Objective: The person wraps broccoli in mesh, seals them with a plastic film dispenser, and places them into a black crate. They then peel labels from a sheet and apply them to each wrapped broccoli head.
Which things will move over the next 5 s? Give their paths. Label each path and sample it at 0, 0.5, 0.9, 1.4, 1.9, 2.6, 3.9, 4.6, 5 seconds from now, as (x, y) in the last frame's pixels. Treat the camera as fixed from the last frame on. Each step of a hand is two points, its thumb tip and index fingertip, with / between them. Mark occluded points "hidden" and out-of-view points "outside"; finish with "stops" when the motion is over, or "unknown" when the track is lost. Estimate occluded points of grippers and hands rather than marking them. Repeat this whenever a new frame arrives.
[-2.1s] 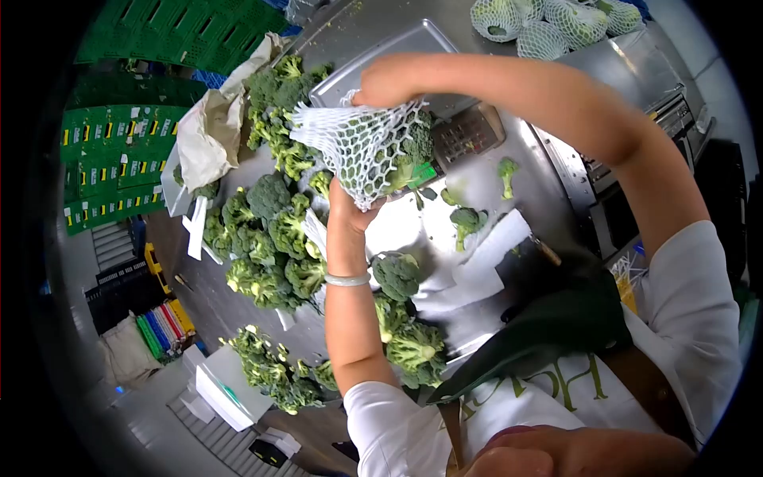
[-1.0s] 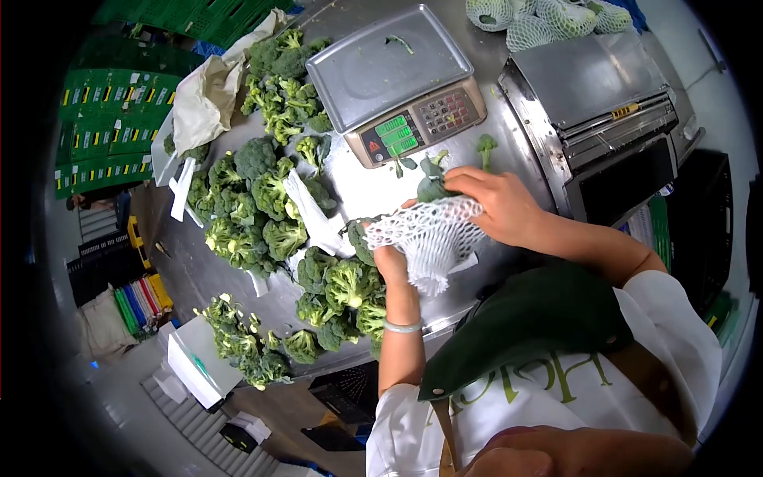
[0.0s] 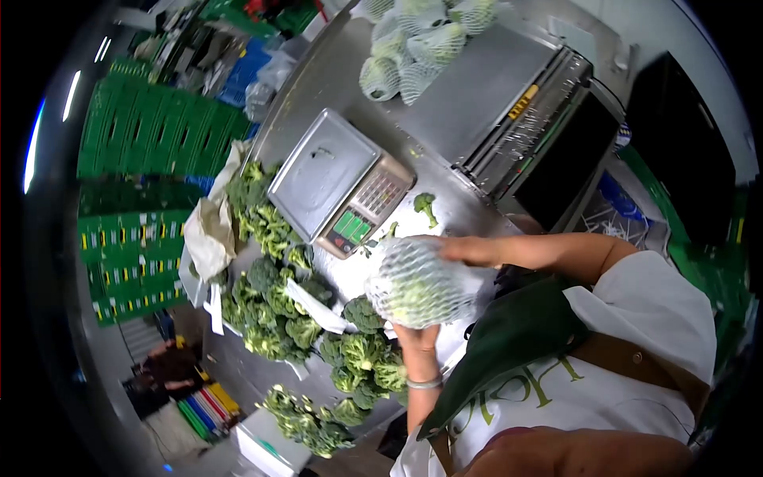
broccoli in white foam net: (420, 283) (488, 138) (504, 57) (504, 66) (504, 66) (500, 63) (597, 145) (636, 181) (665, 192)
clear plastic film: (531, 134) (531, 134) (531, 134) (527, 122) (527, 124) (517, 112) (542, 108) stops
left hand: (381, 295)/(403, 270) (440, 152)/(442, 131) (488, 66)/(471, 69) (488, 176)/(486, 183) (507, 144)/(503, 150) (469, 75)/(459, 72) (553, 175)/(565, 185) (622, 164)/(609, 162) (643, 140)/(631, 146)
right hand: (438, 255)/(413, 239) (519, 171)/(516, 115) (532, 69)/(522, 46) (591, 68)/(586, 57) (566, 75)/(569, 74) (504, 45)/(494, 41) (609, 103)/(618, 122) (630, 151)/(620, 153) (664, 154)/(656, 162)

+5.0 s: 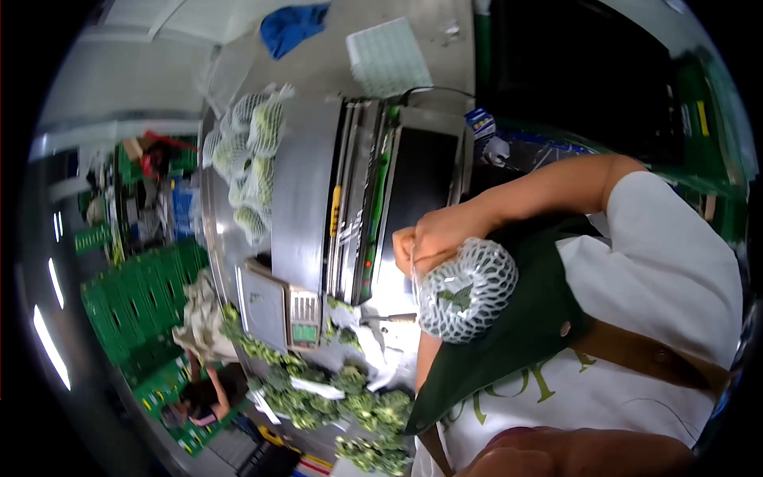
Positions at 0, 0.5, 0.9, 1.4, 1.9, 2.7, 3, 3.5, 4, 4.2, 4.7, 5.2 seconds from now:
broccoli in white foam net: (466, 292) (478, 231) (495, 53) (517, 15) (537, 38) (530, 29) stops
broccoli in white foam net: (230, 155) (230, 155) (230, 155) (230, 155) (230, 155) (229, 158) (237, 197) (274, 204) stops
clear plastic film: (355, 203) (355, 203) (355, 203) (355, 203) (355, 203) (355, 203) (355, 203) (355, 203) (354, 204) (354, 201) (320, 204) (337, 210)
left hand: (412, 247)/(414, 245) (440, 168)/(443, 161) (467, 64)/(483, 64) (526, 55)/(497, 29) (307, 106)/(286, 103) (224, 160)/(216, 168) (234, 209)/(229, 208) (292, 268)/(284, 273) (336, 266)/(338, 277) (333, 261)/(335, 265) (258, 241)/(265, 238) (300, 215)/(273, 211)
right hand: (425, 276)/(431, 274) (455, 149)/(455, 196) (543, 60)/(522, 5) (513, 23)/(532, 7) (525, 29)/(536, 14) (424, 56)/(402, 41) (316, 143)/(293, 135) (322, 147)/(301, 135) (354, 138)/(360, 130) (352, 142)/(358, 134) (273, 167)/(278, 163) (302, 195)/(271, 177)

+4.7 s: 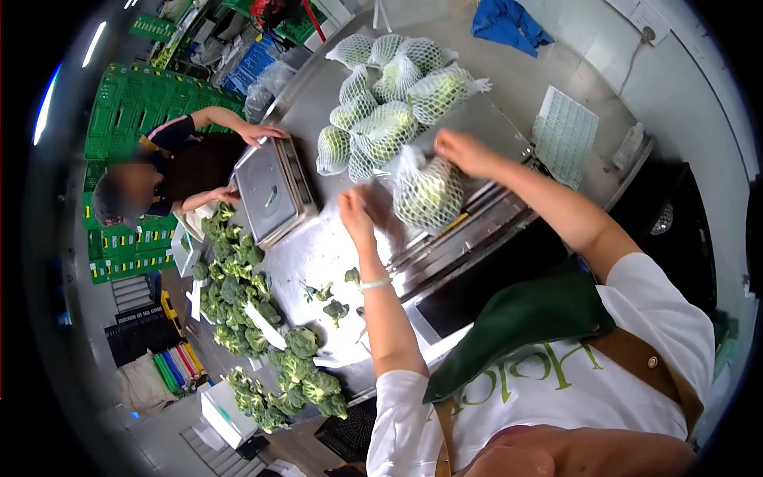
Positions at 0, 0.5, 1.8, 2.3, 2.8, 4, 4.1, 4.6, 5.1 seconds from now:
broccoli in white foam net: (662, 219) (662, 219) (662, 219) (662, 219) (662, 219) (668, 217) (664, 213) (670, 200) (666, 210)
broccoli in white foam net: (428, 193) (425, 196) (501, 291) (525, 341) (532, 388) (674, 264) (670, 258) (670, 232) (681, 230)
broccoli in white foam net: (385, 129) (385, 129) (385, 129) (385, 129) (385, 129) hidden hidden hidden (406, 116)
clear plastic film: (435, 209) (452, 233) (473, 228) stops
left hand: (353, 191)/(360, 193) (429, 216)/(401, 185) (444, 310)/(450, 319) (508, 314)/(498, 317) (545, 340)/(533, 334) (668, 236)/(679, 241) (664, 220)/(675, 222) (679, 214)/(684, 210) (419, 123)/(396, 101)
right hand: (437, 149)/(442, 148) (452, 207)/(433, 159) (552, 243)/(559, 252) (522, 307)/(518, 317) (550, 357)/(552, 351) (682, 271)/(691, 263) (677, 263)/(687, 256) (675, 235)/(690, 229) (691, 227)/(696, 222)

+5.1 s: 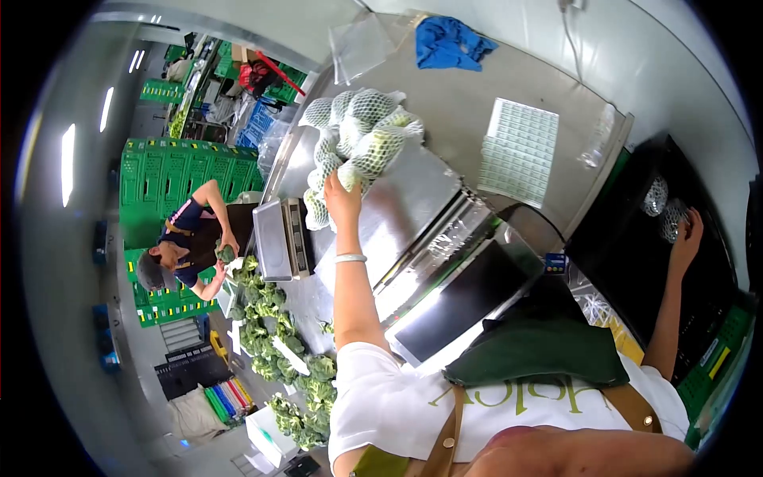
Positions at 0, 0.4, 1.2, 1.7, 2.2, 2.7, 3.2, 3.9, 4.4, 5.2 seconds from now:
broccoli in white foam net: (348, 179) (329, 187) (367, 249) (367, 249) (372, 241) (372, 276) (449, 323) (469, 316) (463, 377) (464, 413)
clear plastic film: (439, 253) (439, 253) (426, 269) (410, 294) (417, 260) (416, 264) (422, 272) stops
left hand: (359, 183)/(336, 169) (325, 183)/(316, 181) (354, 311)/(352, 314) (336, 348)/(339, 353) (350, 248)/(345, 237) (371, 306)/(366, 277) (412, 327)/(441, 326) (433, 316)/(432, 318) (462, 349)/(459, 339) (492, 366)/(499, 350)
right hand: (683, 216)/(690, 207) (538, 251)/(535, 244) (453, 226)/(456, 206) (449, 261)/(458, 268) (377, 221)/(378, 210) (386, 293)/(398, 263) (466, 326)/(479, 310) (492, 271)/(498, 268) (463, 348)/(462, 340) (476, 368)/(473, 363)

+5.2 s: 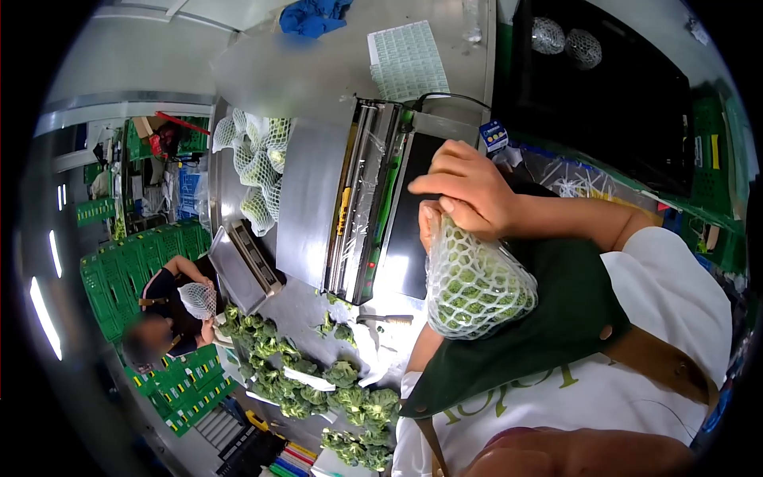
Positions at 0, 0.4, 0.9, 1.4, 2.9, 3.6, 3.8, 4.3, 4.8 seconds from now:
broccoli in white foam net: (477, 286) (520, 231) (548, 106) (638, 61) (610, 66) stops
steel film dispenser lid: (311, 200) (311, 200) (311, 200) (311, 200) (316, 188) (304, 184) (314, 187) (326, 186) (336, 147)
left hand: (472, 215)/(470, 199) (471, 157)/(490, 154) (523, 52)/(553, 61) (579, 36)/(567, 51) (320, 300)/(312, 295) (281, 281)/(281, 275) (311, 262)/(318, 259) (287, 257)/(288, 248) (330, 260)/(321, 246)
right hand: (442, 202)/(435, 198) (499, 140)/(516, 135) (600, 69)/(585, 35) (651, 61)/(646, 59) (354, 93)/(342, 90) (306, 113)/(315, 119) (317, 134)/(322, 129) (325, 121)/(324, 113) (340, 173)/(329, 175)

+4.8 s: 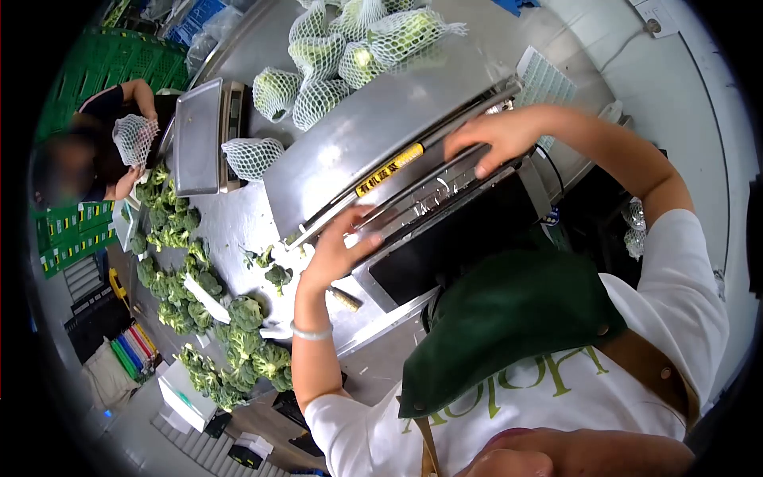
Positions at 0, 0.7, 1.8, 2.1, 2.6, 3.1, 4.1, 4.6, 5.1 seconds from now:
broccoli in white foam net: (408, 33) (393, 17) (407, 150) (407, 150) (380, 151) (428, 224) (459, 244) (496, 300) (507, 351)
clear plastic film: (435, 194) (435, 194) (429, 203) (428, 184) (413, 190) (427, 191) (451, 192) stops
left hand: (378, 240)/(370, 212) (364, 33)/(329, 20) (362, 241)/(358, 248) (256, 266)/(267, 263) (350, 155)/(316, 131) (438, 265)/(392, 204) (417, 251)/(417, 251) (488, 286)/(483, 263) (527, 307)/(527, 286)
right hand: (478, 174)/(452, 157) (382, 1)/outside (502, 163)/(507, 166) (568, 84)/(559, 94) (407, 141)/(386, 104) (476, 251)/(457, 202) (516, 205)/(524, 213) (534, 258)/(526, 271) (558, 343)/(569, 334)

